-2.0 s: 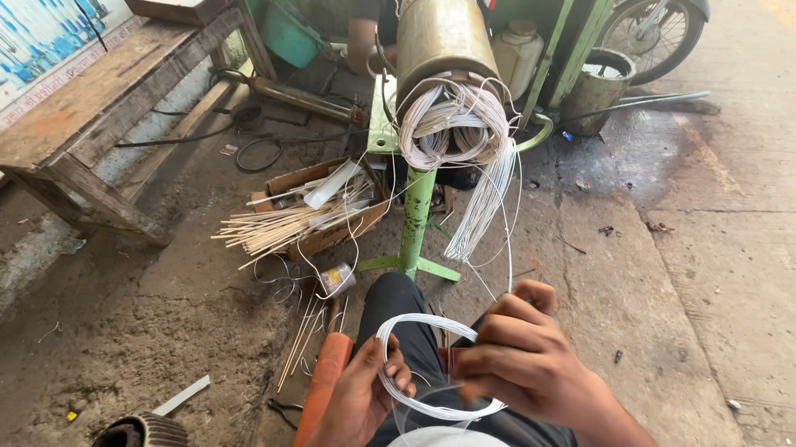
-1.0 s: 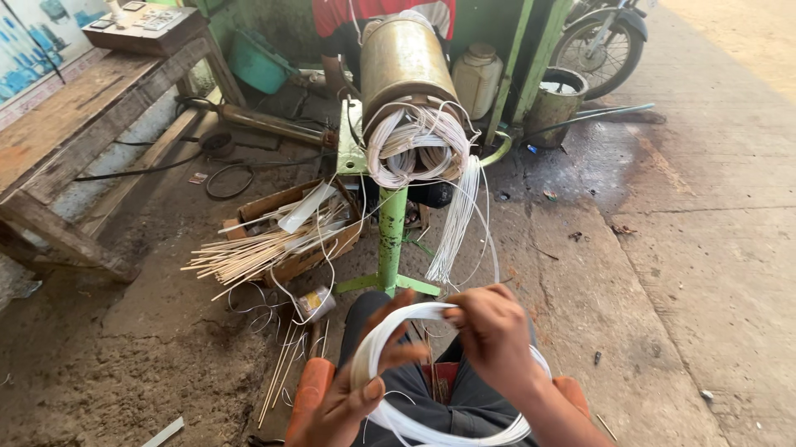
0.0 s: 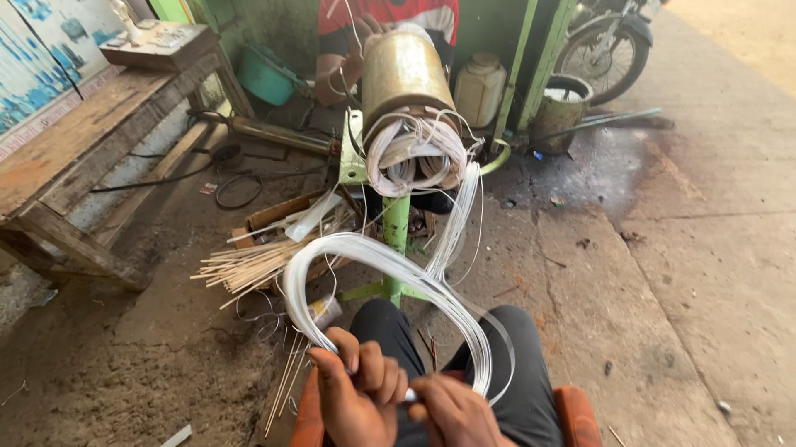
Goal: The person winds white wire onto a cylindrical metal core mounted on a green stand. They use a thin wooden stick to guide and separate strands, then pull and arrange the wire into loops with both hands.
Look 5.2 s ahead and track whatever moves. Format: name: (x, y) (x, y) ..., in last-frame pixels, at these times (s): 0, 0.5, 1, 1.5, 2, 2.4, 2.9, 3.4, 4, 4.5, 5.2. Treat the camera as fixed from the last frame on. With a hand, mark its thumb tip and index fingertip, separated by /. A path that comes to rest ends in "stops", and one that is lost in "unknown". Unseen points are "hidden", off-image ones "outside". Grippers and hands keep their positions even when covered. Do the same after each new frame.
coil of white wire: (388, 320) (386, 322) (387, 333) (421, 388) (426, 387) (440, 388) (428, 350) (435, 355) (441, 331) (448, 345) (446, 339)
left hand: (309, 360)/(353, 366) (267, 356)/(312, 379) (346, 396)/(363, 446) (355, 362)/(380, 397) (396, 416)/(412, 403) (389, 386)/(435, 337) (376, 338)/(397, 267) (356, 347)/(388, 282) (369, 303)/(399, 255) (378, 321)/(410, 277) (403, 326)/(437, 284)
right hand: (407, 405)/(419, 389) (471, 426)/(478, 420) (482, 435)/(473, 444) (476, 425)/(466, 378) (446, 359)/(448, 336) (453, 323)/(462, 320) (467, 418)/(505, 337) (514, 400)/(525, 362) (426, 390)/(430, 363) (441, 399)/(442, 391) (450, 405)/(449, 388)

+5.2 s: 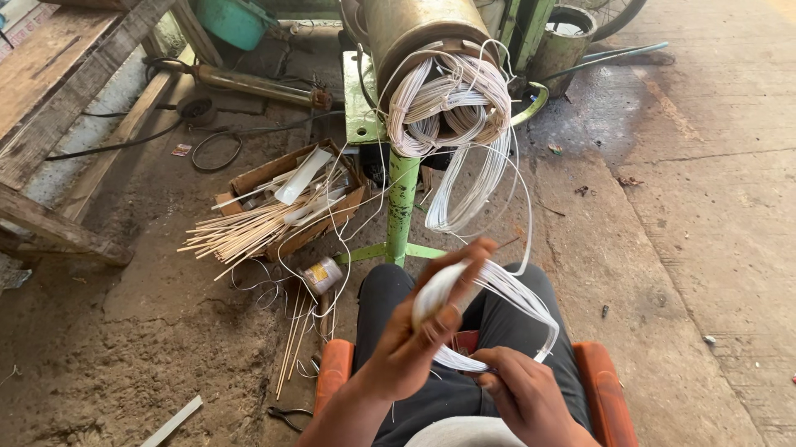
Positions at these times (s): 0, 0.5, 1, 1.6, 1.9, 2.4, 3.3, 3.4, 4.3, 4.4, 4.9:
coil of white wire: (483, 313) (449, 322) (451, 319) (446, 317) (448, 326) (447, 334) (450, 334) stops
left hand: (448, 311)/(481, 257) (397, 289)/(428, 242) (409, 300)/(444, 253) (421, 304)/(456, 260) (424, 310)/(460, 263) (425, 314)/(460, 268) (425, 316)/(461, 268) (425, 317)/(459, 269) (431, 320)/(471, 280) (431, 321)/(471, 282) (427, 318)/(462, 275)
right hand: (481, 377)/(478, 357) (486, 265)/(490, 230) (451, 139)/(442, 111) (444, 125)/(442, 123) (443, 129)/(442, 128) (441, 129)/(441, 122) (469, 139)/(470, 138) (469, 144)/(470, 144) (444, 131)/(449, 132) (443, 132)/(448, 130) (438, 132)/(434, 125)

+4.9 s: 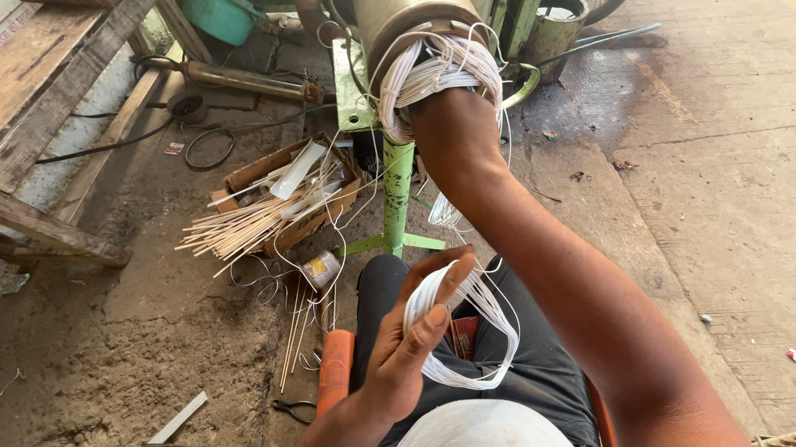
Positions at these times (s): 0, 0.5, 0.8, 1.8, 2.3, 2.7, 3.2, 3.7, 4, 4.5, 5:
left hand: (434, 309)/(468, 265) (414, 304)/(442, 254) (417, 304)/(447, 256) (412, 307)/(446, 256) (410, 305)/(445, 256) (417, 309)/(450, 262) stops
right hand: (438, 120)/(433, 113) (439, 128)/(431, 112) (436, 121)/(427, 107) (434, 134)/(425, 113) stops

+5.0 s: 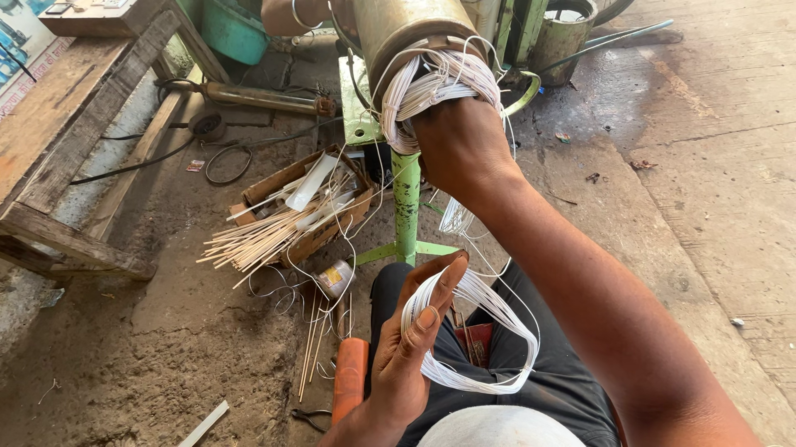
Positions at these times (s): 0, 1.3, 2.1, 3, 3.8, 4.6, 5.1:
coil of white wire: (469, 330) (474, 320) (513, 272) (513, 257) (527, 270) (568, 250) (530, 270)
left hand: (420, 309)/(455, 264) (411, 268)/(449, 232) (457, 160)/(505, 141) (434, 155)/(484, 158) (434, 204)/(428, 169) (489, 129)/(470, 92) (461, 191)/(430, 152)
right hand: (439, 143)/(434, 126) (487, 263)/(479, 219) (534, 256)/(534, 210) (550, 214)/(515, 163) (552, 227)/(549, 175) (590, 226)/(596, 174) (555, 232)/(559, 184)

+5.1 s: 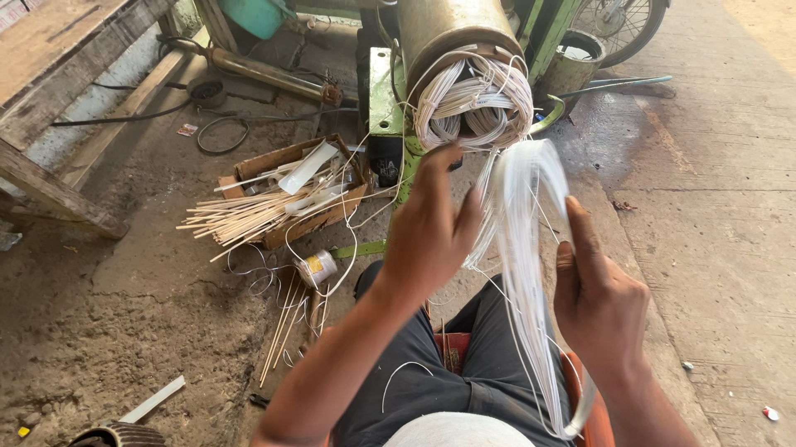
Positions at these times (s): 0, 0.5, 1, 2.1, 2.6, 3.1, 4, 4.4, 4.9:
coil of white wire: (535, 279) (514, 274) (517, 261) (512, 238) (531, 242) (528, 224) (517, 195) (515, 217) (517, 220)
left hand: (479, 192)/(456, 149) (450, 203)/(458, 173) (434, 163)/(463, 114) (445, 150)/(444, 136) (457, 156)/(455, 132) (455, 147)/(456, 122) (453, 141)/(444, 146) (442, 159)/(445, 123) (450, 171)/(439, 156)
right hand: (564, 246)/(576, 199) (540, 195)/(524, 131) (524, 146)/(534, 147) (510, 140)/(509, 149) (530, 157)/(516, 93) (528, 140)/(531, 150) (520, 127)/(525, 131) (527, 167)/(501, 135) (538, 170)/(515, 148)

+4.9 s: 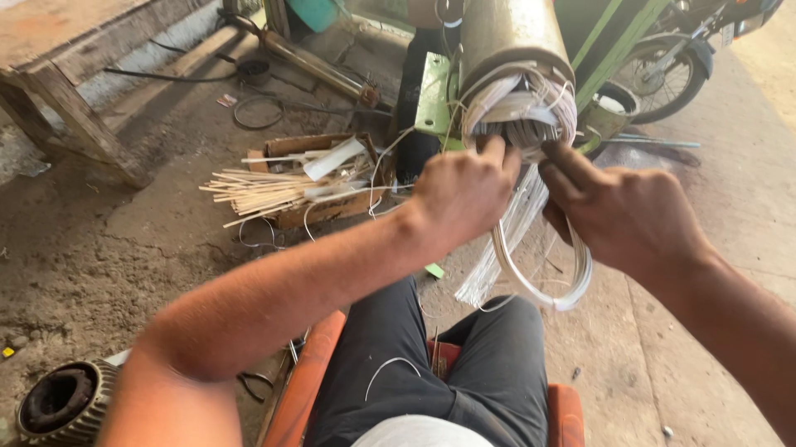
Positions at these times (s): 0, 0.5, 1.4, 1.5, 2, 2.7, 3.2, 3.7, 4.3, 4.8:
coil of white wire: (539, 233) (521, 211) (520, 181) (524, 184) (526, 148) (517, 151) (512, 155) (510, 142) (511, 136) (502, 139)
left hand: (486, 176)/(479, 161) (484, 154)/(490, 143) (475, 148)/(476, 130) (475, 158)/(472, 142) (466, 165)/(467, 144) (482, 161)/(479, 147) (479, 170)/(494, 143) (501, 179)/(503, 142) (484, 160)/(498, 129) (483, 139)/(484, 131)
right hand: (568, 191)/(551, 167) (542, 182)/(540, 149) (544, 165)/(551, 141) (547, 169)/(553, 147) (546, 169)/(559, 143) (558, 168)/(544, 144) (528, 184)/(524, 136) (516, 160)/(532, 136) (519, 156)/(530, 129) (524, 147)/(523, 147)

